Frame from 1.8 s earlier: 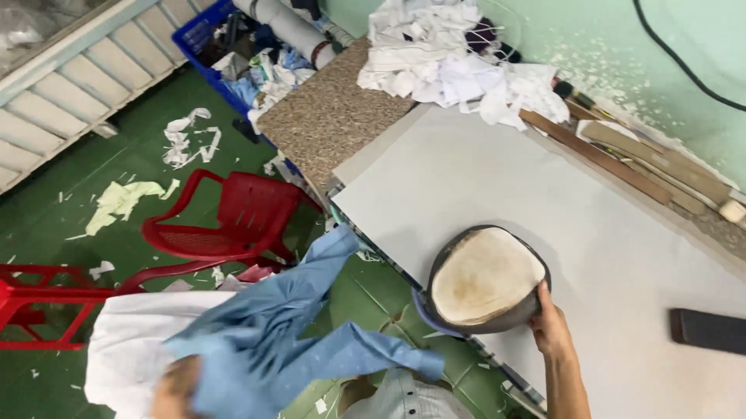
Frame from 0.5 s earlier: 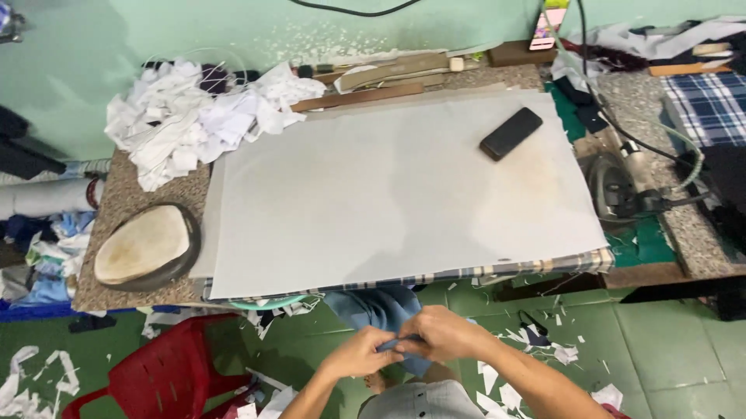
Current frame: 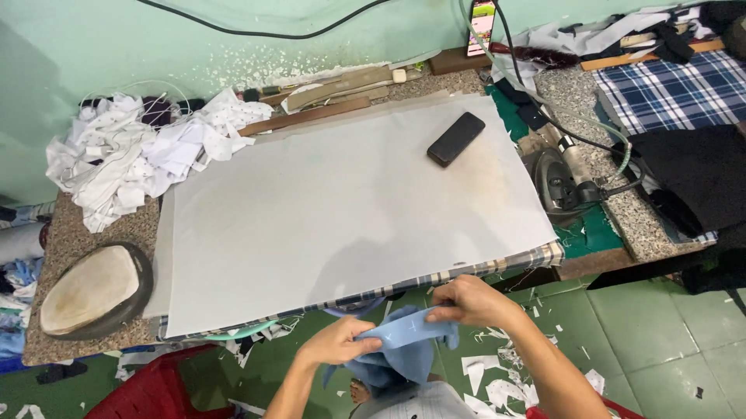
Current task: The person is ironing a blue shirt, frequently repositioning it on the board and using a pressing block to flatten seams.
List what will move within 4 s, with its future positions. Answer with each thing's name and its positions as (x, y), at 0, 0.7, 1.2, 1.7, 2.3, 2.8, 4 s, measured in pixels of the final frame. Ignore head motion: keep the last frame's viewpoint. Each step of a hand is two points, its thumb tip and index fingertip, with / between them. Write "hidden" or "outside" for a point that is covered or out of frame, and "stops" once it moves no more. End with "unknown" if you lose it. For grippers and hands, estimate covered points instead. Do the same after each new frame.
light blue shirt: (399, 347) (352, 315) (266, 353) (113, 255) (239, 218) (245, 229) (239, 231)
steam iron with hose: (562, 184) (562, 184) (562, 184) (562, 184) (562, 184) (562, 184) (552, 171)
left hand: (382, 343)/(360, 349) (322, 322)/(340, 302) unknown
right hand: (426, 320)/(443, 315) (404, 318)/(376, 306) (286, 321)/(278, 322) (207, 267)/(186, 246) (382, 252)/(378, 251) (382, 252)/(380, 250) (546, 160)/(560, 165)

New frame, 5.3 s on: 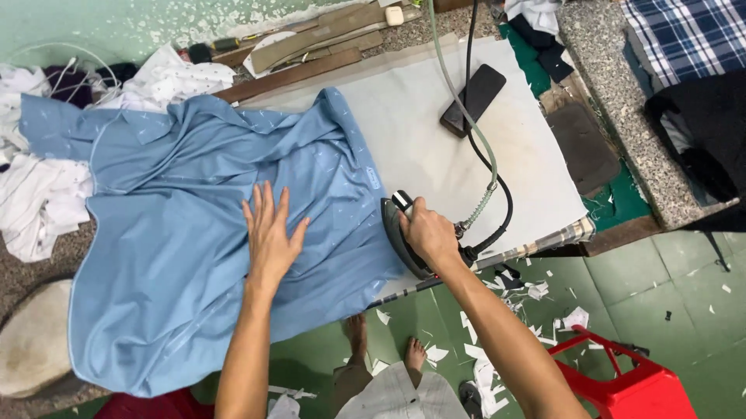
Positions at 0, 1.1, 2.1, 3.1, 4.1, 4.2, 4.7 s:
light blue shirt: (221, 233) (233, 235) (215, 221) (219, 221) stops
steam iron with hose: (414, 235) (410, 235) (405, 219) (398, 200) (393, 189) (392, 189) (418, 189)
left hand: (307, 222)/(286, 191) (220, 395)/(223, 376) (366, 166)/(373, 151) (374, 169)/(370, 156) (320, 168)/(310, 148) (357, 148)/(353, 136) (471, 141)/(464, 103)
right hand: (398, 216)/(416, 217) (399, 209)/(418, 209) (397, 211)/(410, 197) (389, 198)/(409, 195) (382, 170)/(400, 173) (384, 176)/(399, 172) (387, 177)/(400, 171)

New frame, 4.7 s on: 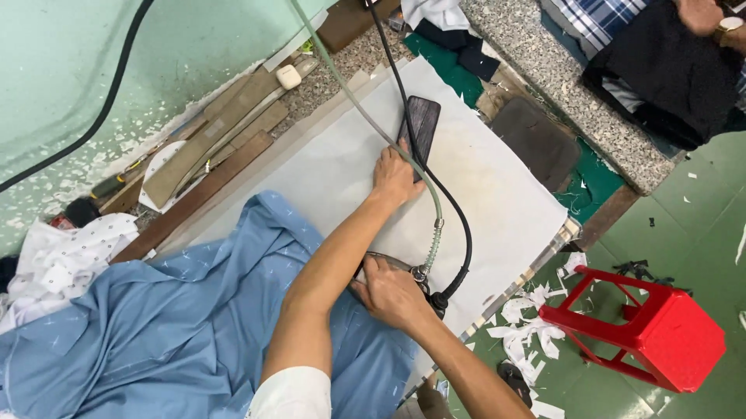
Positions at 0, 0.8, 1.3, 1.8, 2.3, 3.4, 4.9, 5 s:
steam iron with hose: (394, 279) (380, 305) (412, 339) (401, 323) (407, 315) (404, 328) stops
dark rectangular pressing block: (417, 134) (417, 134) (417, 134) (417, 134) (417, 134) (278, 362) outside outside
left hand: (425, 183)/(401, 144) (329, 344)/(314, 328) (305, 353)/(289, 342) (355, 273)/(345, 258) (446, 220)/(443, 200) outside/(291, 365) outside outside
right hand: (356, 286)/(366, 265) (361, 292)/(379, 283) (396, 331)/(415, 323) (384, 315)/(405, 305) (383, 314)/(402, 305) (385, 323)/(407, 306) (382, 309)/(408, 300) (380, 305)/(405, 298)

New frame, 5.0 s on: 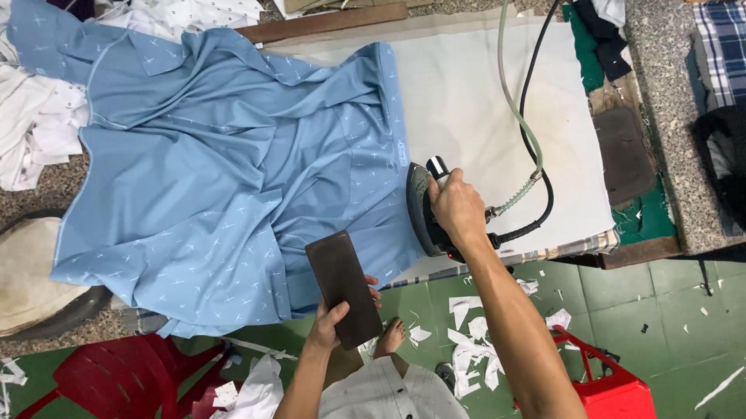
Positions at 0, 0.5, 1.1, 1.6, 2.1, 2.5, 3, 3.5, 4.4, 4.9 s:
steam iron with hose: (432, 209) (431, 206) (429, 205) (442, 215) (585, 223) (628, 158) stops
dark rectangular pressing block: (343, 289) (326, 291) (309, 273) (331, 254) (432, 198) (435, 193) (433, 204) (425, 206) (423, 199) (423, 199)
left hand: (348, 303)/(365, 274) (330, 303)/(349, 276) (313, 285)/(336, 265) (325, 257)/(327, 247) (450, 209)/(424, 184) (450, 206)/(424, 182) (440, 211)/(413, 195) (408, 258)/(394, 238) (408, 254)/(388, 237) (408, 253)/(387, 237)
right hand: (429, 176)/(449, 188) (429, 171)/(448, 183) (429, 171)/(449, 183) (438, 197)/(454, 199) (594, 201)/(610, 201) (646, 126)/(660, 130) (518, 185)/(531, 158) (405, 199)/(412, 174) (404, 187)/(413, 167) (404, 187)/(414, 168)

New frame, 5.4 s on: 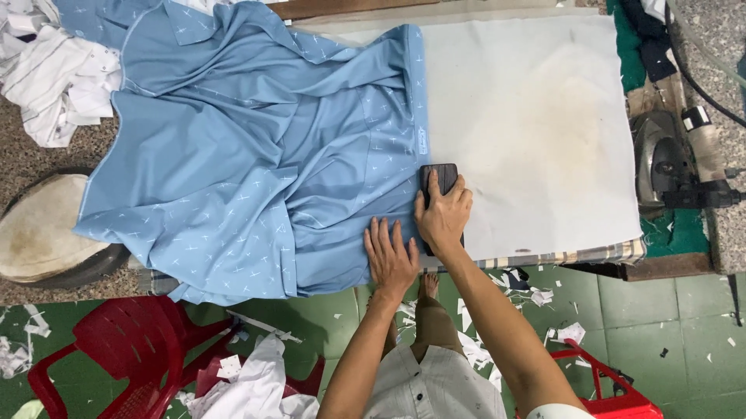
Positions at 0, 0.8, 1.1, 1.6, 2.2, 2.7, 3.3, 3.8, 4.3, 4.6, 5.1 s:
dark rectangular pressing block: (441, 207) (514, 155) (490, 199) (472, 177) (473, 178) (469, 193) (470, 197) (467, 189) (467, 173) (472, 196) (470, 190)
left hand: (412, 239)/(397, 222) (419, 236)/(397, 220) (415, 243)/(396, 229) (466, 266)/(448, 250) (436, 243)/(431, 240) stops
right hand: (422, 192)/(435, 172) (490, 152)/(500, 119) (474, 231)/(450, 207) (440, 203)/(431, 180) (434, 172)/(436, 169) (432, 184)/(437, 186) (436, 187)/(441, 191) (434, 176)/(440, 182) (433, 161)/(438, 164) (435, 189)/(440, 191) (435, 182)/(438, 184)

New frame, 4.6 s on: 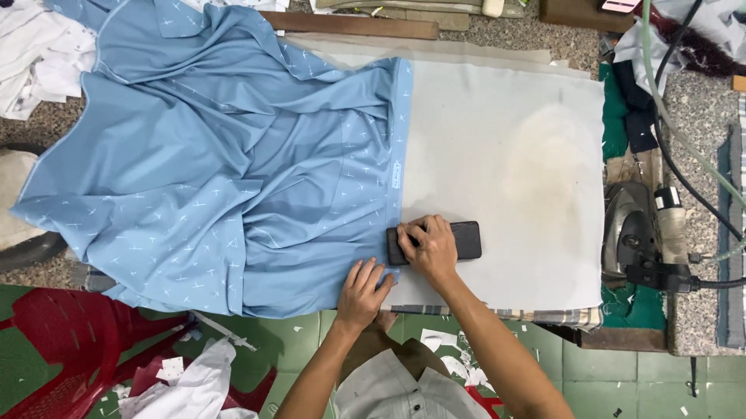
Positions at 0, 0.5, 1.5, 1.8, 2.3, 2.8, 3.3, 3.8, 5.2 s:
light blue shirt: (224, 165) (224, 165) (224, 165) (224, 165) (224, 165) (224, 165) (195, 124) (217, 114) (262, 137)
dark rectangular pressing block: (434, 242) (434, 237) (432, 223) (432, 230) (434, 222) (431, 256) (462, 150) (480, 128) (480, 128)
left hand: (390, 278)/(391, 277) (390, 277)/(389, 276) (391, 279)/(390, 278) (391, 280)/(390, 275) (392, 281)/(390, 276) (391, 281)/(385, 281) (366, 117)/(363, 119) (383, 164)/(363, 161) (401, 185)/(393, 187)
right hand: (399, 228)/(405, 230) (400, 221)/(403, 223) (402, 205)/(404, 206) (402, 212)/(405, 214) (403, 204)/(407, 206) (398, 237)/(403, 237) (444, 111)/(447, 120) (384, 190)/(389, 186) (661, 220)/(664, 220)

